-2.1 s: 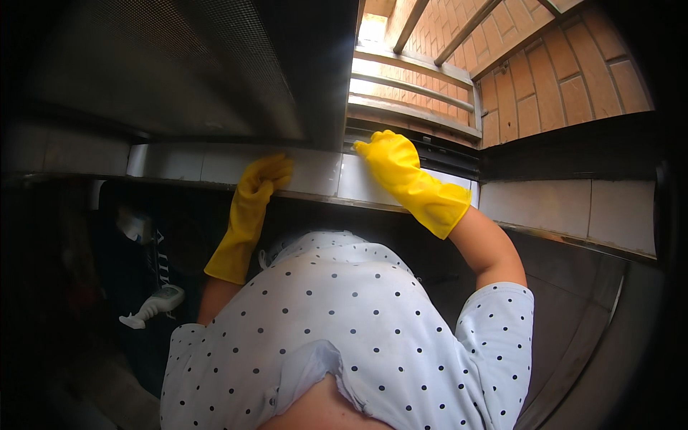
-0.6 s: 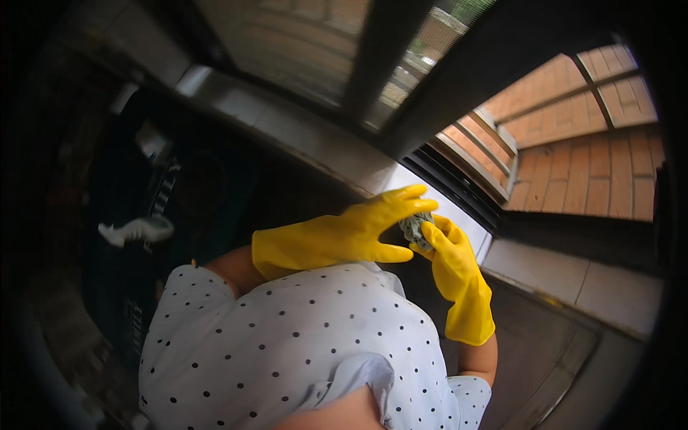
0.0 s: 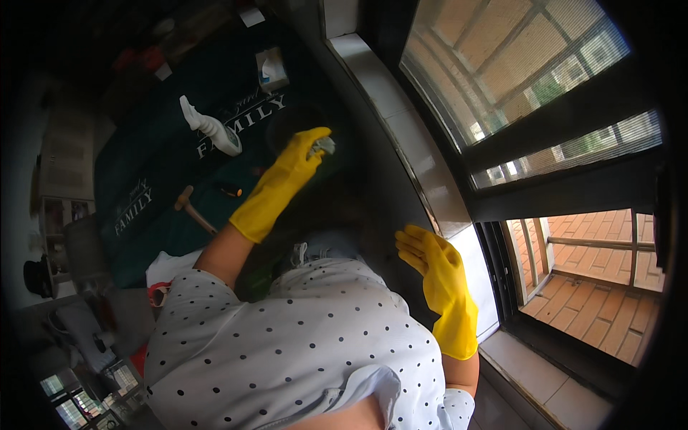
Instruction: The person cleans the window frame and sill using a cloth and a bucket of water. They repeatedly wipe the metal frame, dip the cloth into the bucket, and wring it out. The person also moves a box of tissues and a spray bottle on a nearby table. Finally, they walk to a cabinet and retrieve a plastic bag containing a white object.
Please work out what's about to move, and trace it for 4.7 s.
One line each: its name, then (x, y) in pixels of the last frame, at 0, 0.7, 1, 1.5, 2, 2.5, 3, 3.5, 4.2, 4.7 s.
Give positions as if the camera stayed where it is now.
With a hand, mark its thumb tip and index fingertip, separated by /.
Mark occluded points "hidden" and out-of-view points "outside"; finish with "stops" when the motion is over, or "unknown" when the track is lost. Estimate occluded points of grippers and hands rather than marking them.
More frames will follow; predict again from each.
small gray cloth: (323, 146) (296, 140) (296, 140) hidden hidden hidden hidden hidden hidden hidden
left hand: (319, 154)/(325, 131) (257, 175)/(259, 163) (267, 173)/(262, 172) (381, 208)/(390, 196) (451, 254)/(450, 261) (434, 350)/(431, 350) (396, 371)/(394, 366) (373, 391)/(373, 383) (368, 403)/(363, 401) (357, 423)/(352, 421)
right hand: (432, 236)/(412, 230) (430, 217)/(414, 215) (431, 221)/(416, 217) (480, 289)/(467, 272) (332, 410)/(330, 406) (159, 326)/(151, 314) (177, 327)/(161, 322) (173, 321)/(158, 312) (160, 303)/(160, 299) (243, 267)/(246, 269)

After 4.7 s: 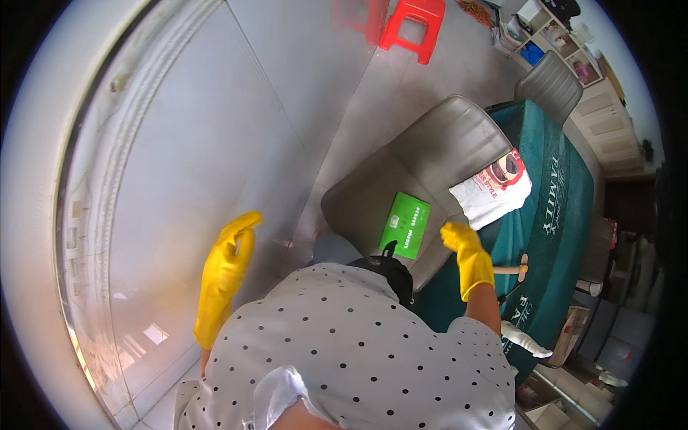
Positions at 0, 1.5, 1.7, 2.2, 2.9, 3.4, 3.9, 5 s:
left hand: (240, 235)/(244, 224) (323, 51)/(324, 49) (348, 39)/(348, 41) (352, 52)/(351, 55) (392, 20)/(390, 26) (453, 5)/(450, 10) (439, 5)/(435, 7) (553, 60)/(551, 61)
right hand: (438, 228)/(434, 224) (455, 106)/(455, 110) (456, 110)/(455, 115) (451, 100)/(448, 106) (476, 121)/(468, 124) (548, 86)/(544, 84) (567, 73)/(563, 72) (571, 94)/(568, 100)

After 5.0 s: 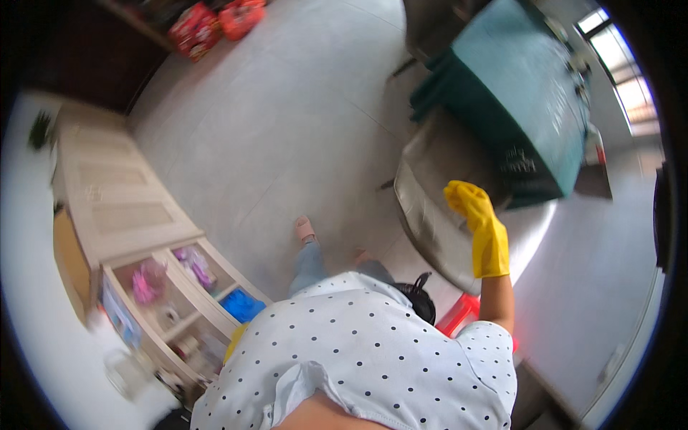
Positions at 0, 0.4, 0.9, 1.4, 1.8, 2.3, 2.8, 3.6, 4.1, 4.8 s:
left hand: (236, 308)/(240, 306) (204, 145)/(211, 144) (202, 115)/(209, 119) (228, 47)/(230, 53) outside outside outside outside outside outside
right hand: (470, 195)/(459, 187) (497, 219)/(488, 214) (420, 69)/(417, 73) (401, 38)/(395, 53) outside outside outside unknown

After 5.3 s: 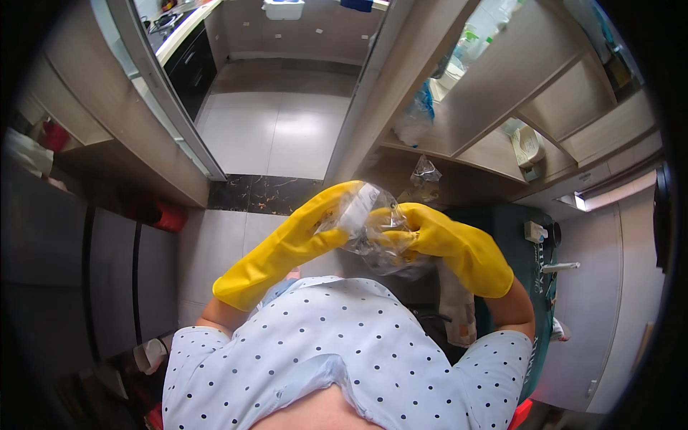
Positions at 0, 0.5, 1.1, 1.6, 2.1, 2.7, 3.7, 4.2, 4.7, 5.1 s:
clear printed plastic bag: (374, 229) (318, 264) (278, 352) (211, 402) (189, 425) (176, 404) hidden hidden hidden hidden
white rectangular sponge: (358, 207) (310, 226) (288, 322) (189, 359) (177, 413) (135, 364) (274, 371) (265, 373) (225, 379) (190, 411)
left hand: (348, 242)/(350, 192) (285, 238)/(297, 222) (231, 340)/(235, 334) (208, 422)/(213, 418) (193, 423)/(197, 417) (186, 405)/(180, 399) (152, 359)/(148, 357) (145, 357)/(144, 357) (157, 382)/(163, 375) (190, 411)/(188, 399)
right hand: (393, 241)/(375, 225) (323, 259)/(327, 230) (300, 330)/(297, 317) (193, 366)/(200, 355) (177, 413)/(183, 411) (135, 364)/(143, 366) (276, 375)/(278, 373) (268, 376)/(270, 377) (229, 381)/(230, 381) (199, 429)/(205, 420)

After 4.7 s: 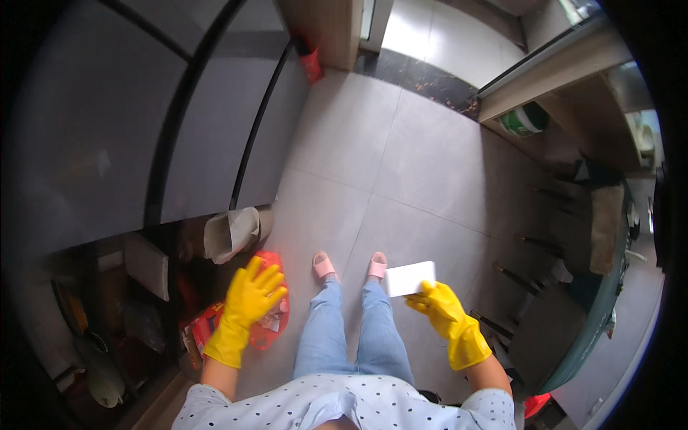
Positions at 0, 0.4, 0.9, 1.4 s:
white rectangular sponge: (411, 278) (392, 342) (453, 404) outside
left hand: (263, 283)/(274, 271) (373, 342)/(371, 317) (430, 389)/(438, 381) outside
right hand: (426, 282)/(412, 283) (429, 378)/(425, 356) outside/(511, 419) outside

